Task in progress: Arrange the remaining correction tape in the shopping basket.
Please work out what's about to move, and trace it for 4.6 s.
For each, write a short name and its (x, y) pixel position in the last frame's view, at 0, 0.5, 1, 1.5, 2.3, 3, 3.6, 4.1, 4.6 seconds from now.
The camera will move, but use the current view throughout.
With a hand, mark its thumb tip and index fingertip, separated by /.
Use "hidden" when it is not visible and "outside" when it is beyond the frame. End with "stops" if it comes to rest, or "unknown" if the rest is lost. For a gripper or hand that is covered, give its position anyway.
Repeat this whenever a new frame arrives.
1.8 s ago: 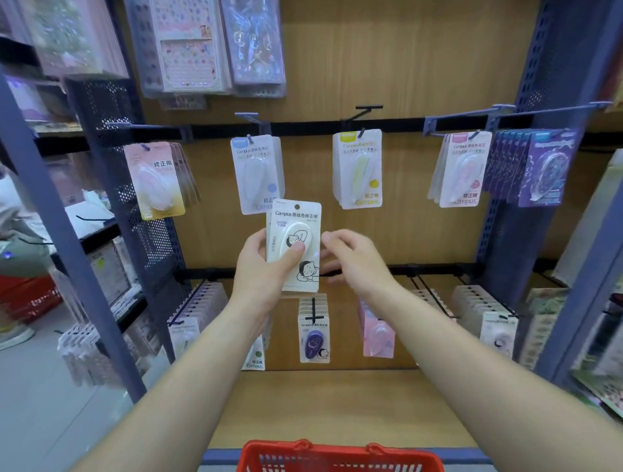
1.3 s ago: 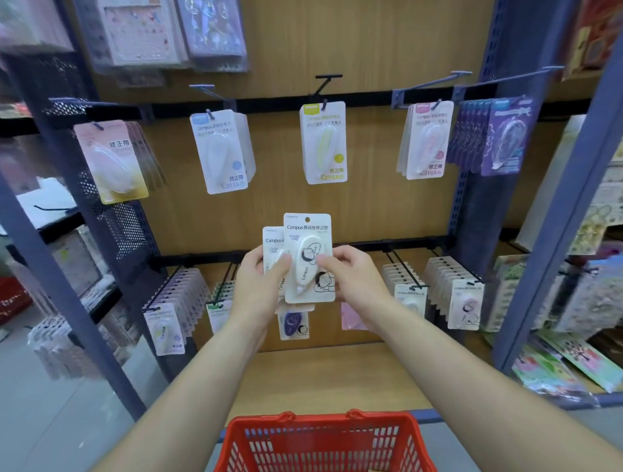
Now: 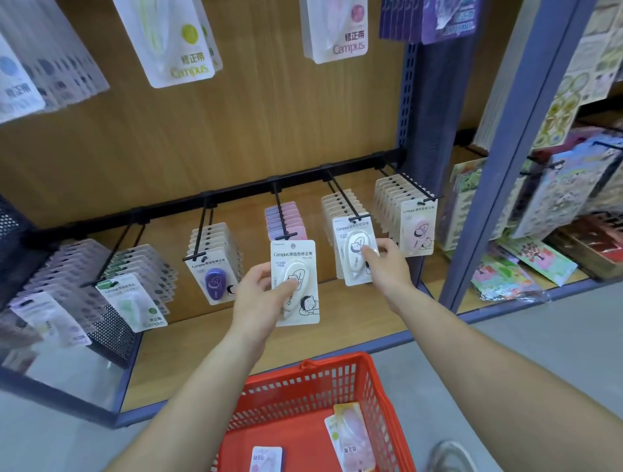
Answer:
white cartoon correction tape pack: (356, 250) (361, 234) hidden hidden hidden hidden hidden hidden hidden
white cartoon correction tape pack: (295, 282) (345, 264) (350, 250) (354, 239) stops
pink-and-yellow correction tape pack: (354, 437) (354, 437) (354, 437) (354, 437) (347, 427) (335, 457) (319, 469) (280, 416) (256, 435)
white-and-lime Campus correction tape pack: (334, 440) (334, 440) (334, 440) (334, 440) (334, 440) (313, 460) hidden hidden (218, 433)
white-and-pink Campus correction tape pack: (266, 461) (266, 461) (266, 461) (266, 461) outside outside outside (238, 455) (207, 457)
left hand: (294, 281)/(286, 267) (345, 267)/(336, 256) (351, 249)/(341, 242) (340, 307)/(321, 286) outside outside outside (244, 457)/(239, 443) (207, 461)/(205, 441)
right hand: (367, 246)/(367, 245) (382, 283)/(387, 267) (385, 291)/(386, 277) (372, 309)/(374, 297) (343, 455)/(349, 428) outside/(347, 444) (313, 467)/(322, 462) (275, 414)/(279, 412) (264, 429)/(249, 423)

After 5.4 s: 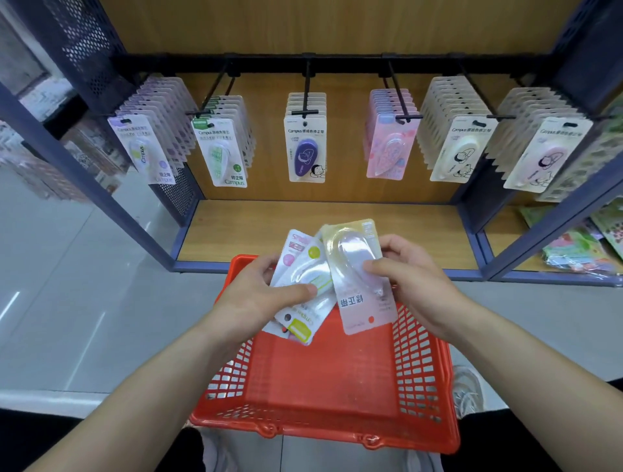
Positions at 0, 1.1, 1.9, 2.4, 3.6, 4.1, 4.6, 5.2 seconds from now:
pink-and-yellow correction tape pack: (359, 276) (339, 316) (320, 305) (350, 306) (363, 252) (409, 221) (406, 204) outside
white-and-lime Campus correction tape pack: (308, 290) (291, 281) (282, 263) (276, 272) (309, 287) (323, 254) (312, 205) (239, 4)
white-and-pink Campus correction tape pack: (290, 263) (304, 258) (265, 221) (264, 219) (310, 234) (359, 219) (299, 75) hidden
purple Campus correction tape pack: hidden hidden hidden hidden (276, 248) (281, 230) hidden hidden
left hand: (317, 291)/(304, 265) (308, 273)/(264, 228) (302, 256)/(279, 233) (290, 258)/(267, 226) (323, 273)/(293, 235) (334, 234)/(297, 204) (341, 205)/(306, 166) (265, 8)/outside
right hand: (360, 265)/(357, 251) (345, 294)/(356, 291) (334, 289)/(339, 293) (351, 284)/(337, 266) (366, 240)/(386, 220) (395, 227)/(386, 188) (374, 218)/(387, 163) outside

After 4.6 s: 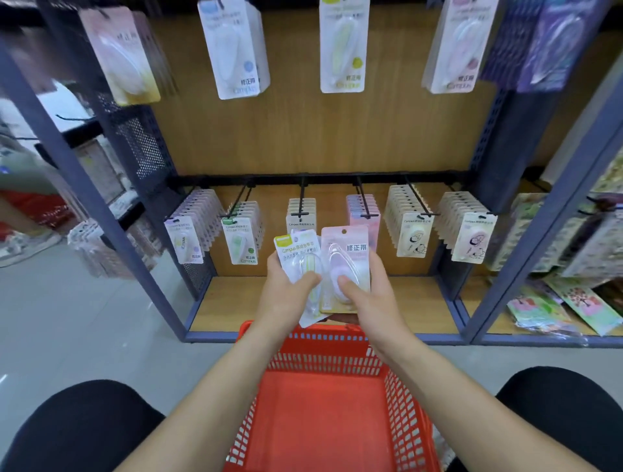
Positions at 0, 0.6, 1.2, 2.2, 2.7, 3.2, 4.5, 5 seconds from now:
pink-and-yellow correction tape pack: (346, 269) (311, 173) (472, 82) (286, 125) (170, 124) (117, 52) (122, 59) (122, 59)
white-and-lime Campus correction tape pack: (303, 272) (262, 180) (383, 110) (216, 142) (111, 170) (56, 161) (110, 166) (270, 102)
white-and-pink Campus correction tape pack: (299, 221) (255, 131) (404, 85) (235, 113) (128, 139) (69, 126) (132, 212) (204, 149)
left hand: (319, 272)/(299, 250) (278, 185)/(262, 158) (394, 115)/(372, 88) (230, 146)/(200, 119) (127, 173)/(91, 150) (78, 163)/(37, 143) (128, 166)/(108, 155) (207, 142)/(182, 123)
right hand: (340, 279)/(346, 247) (314, 181)/(325, 168) (481, 89)/(495, 72) (292, 131)/(302, 121) (173, 130)/(183, 117) (116, 55)/(127, 43) (133, 161)/(137, 164) (285, 107)/(287, 113)

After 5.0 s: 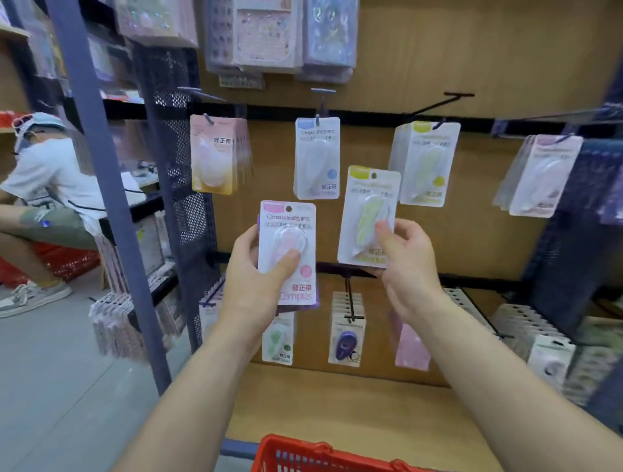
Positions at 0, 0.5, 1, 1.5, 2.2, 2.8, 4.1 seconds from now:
white-and-lime Campus correction tape pack: (369, 217) (442, 158) (430, 164) stops
white-and-pink Campus correction tape pack: (288, 253) (327, 243) (326, 245) (345, 267) (421, 308) (591, 188) (574, 182)
purple Campus correction tape pack: hidden (295, 225) (295, 230) (313, 259) (376, 303) (438, 266) (439, 278)
left hand: (296, 249)/(268, 223) (331, 243)/(301, 217) (333, 245)/(301, 220) (355, 273)/(320, 241) (385, 310)/(377, 275) (443, 261)/(432, 236) (446, 273)/(427, 258)
right hand: (377, 220)/(376, 224) (451, 154)/(451, 162) (432, 177)/(441, 191) (353, 263)/(349, 271) (423, 303)/(418, 305) (586, 180)/(575, 174) (445, 281)/(448, 275)

